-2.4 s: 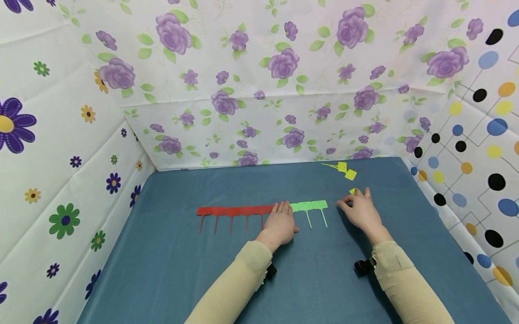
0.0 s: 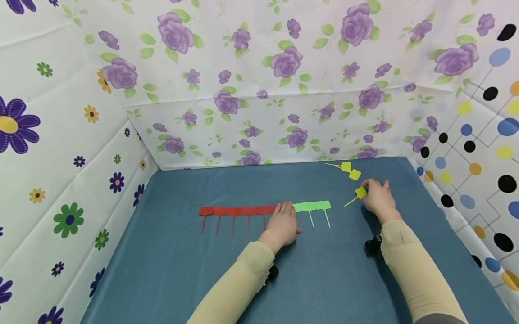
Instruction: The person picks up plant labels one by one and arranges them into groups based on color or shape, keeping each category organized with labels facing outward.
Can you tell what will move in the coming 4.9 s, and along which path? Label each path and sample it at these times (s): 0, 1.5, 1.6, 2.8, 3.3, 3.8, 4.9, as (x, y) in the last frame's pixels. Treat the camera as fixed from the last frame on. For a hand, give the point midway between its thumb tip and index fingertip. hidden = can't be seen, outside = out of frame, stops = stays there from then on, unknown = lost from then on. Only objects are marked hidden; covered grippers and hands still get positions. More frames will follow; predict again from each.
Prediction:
yellow plant label: (360, 193) (364, 190) (366, 188) (357, 193) (348, 200) (343, 203) (338, 204)
right hand: (357, 191) (366, 193) (368, 191) (358, 186) (346, 190) (341, 194) (339, 196)

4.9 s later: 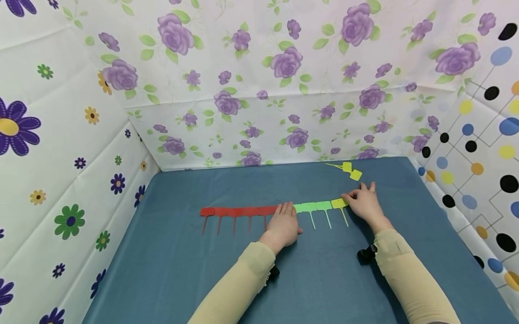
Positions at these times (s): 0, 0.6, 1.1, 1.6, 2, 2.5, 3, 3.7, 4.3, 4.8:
right hand: (340, 196) (339, 197) (340, 198) (343, 198) (345, 197) (349, 195) (350, 195) unknown

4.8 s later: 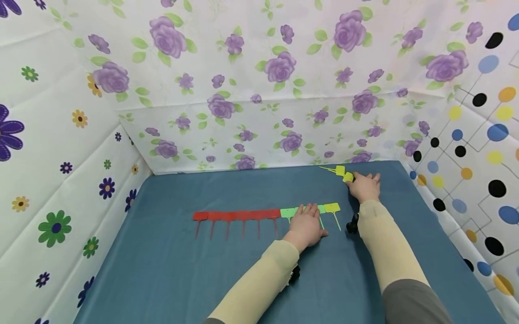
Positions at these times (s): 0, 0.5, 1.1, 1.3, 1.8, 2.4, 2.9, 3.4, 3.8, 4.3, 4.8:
yellow plant label: (348, 177) (348, 177) (348, 175) (346, 177) (346, 176) (347, 178) (349, 182) (358, 183) (360, 190) (355, 200) (352, 205)
right hand: (346, 177) (346, 176) (345, 177) (343, 179) (343, 178) (345, 182) (350, 184) (361, 183) (360, 185) (354, 193) (349, 197)

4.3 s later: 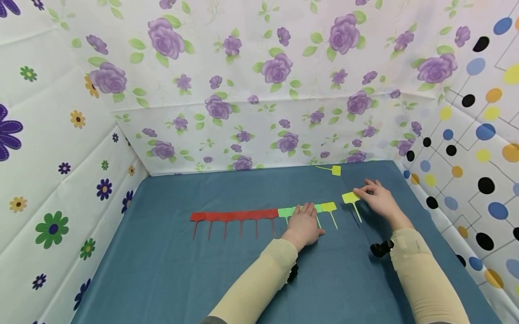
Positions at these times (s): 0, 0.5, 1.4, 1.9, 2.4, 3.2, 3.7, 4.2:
yellow plant label: (351, 199) (347, 204) (344, 204) stops

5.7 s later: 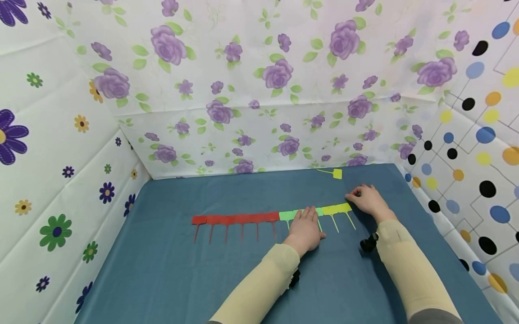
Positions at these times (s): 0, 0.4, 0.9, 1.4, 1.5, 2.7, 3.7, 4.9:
yellow plant label: (337, 174) (337, 174) (337, 174) (336, 173) (336, 174) (337, 173) (339, 172) (355, 185)
right hand: (344, 195) (343, 184) (338, 174) (334, 172) (334, 172) (335, 173) (334, 178) (350, 181)

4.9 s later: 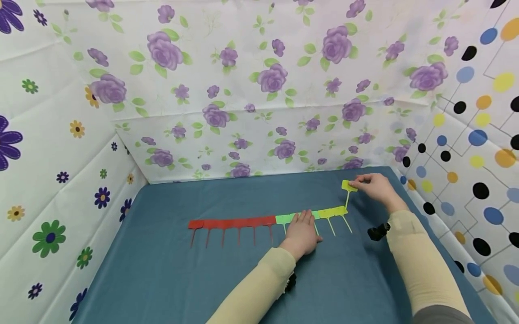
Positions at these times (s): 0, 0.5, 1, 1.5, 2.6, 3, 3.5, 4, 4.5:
yellow plant label: (349, 187) (356, 193) (359, 194) (358, 206) (354, 209) stops
right hand: (346, 183) (353, 190) (357, 188) (356, 199) stops

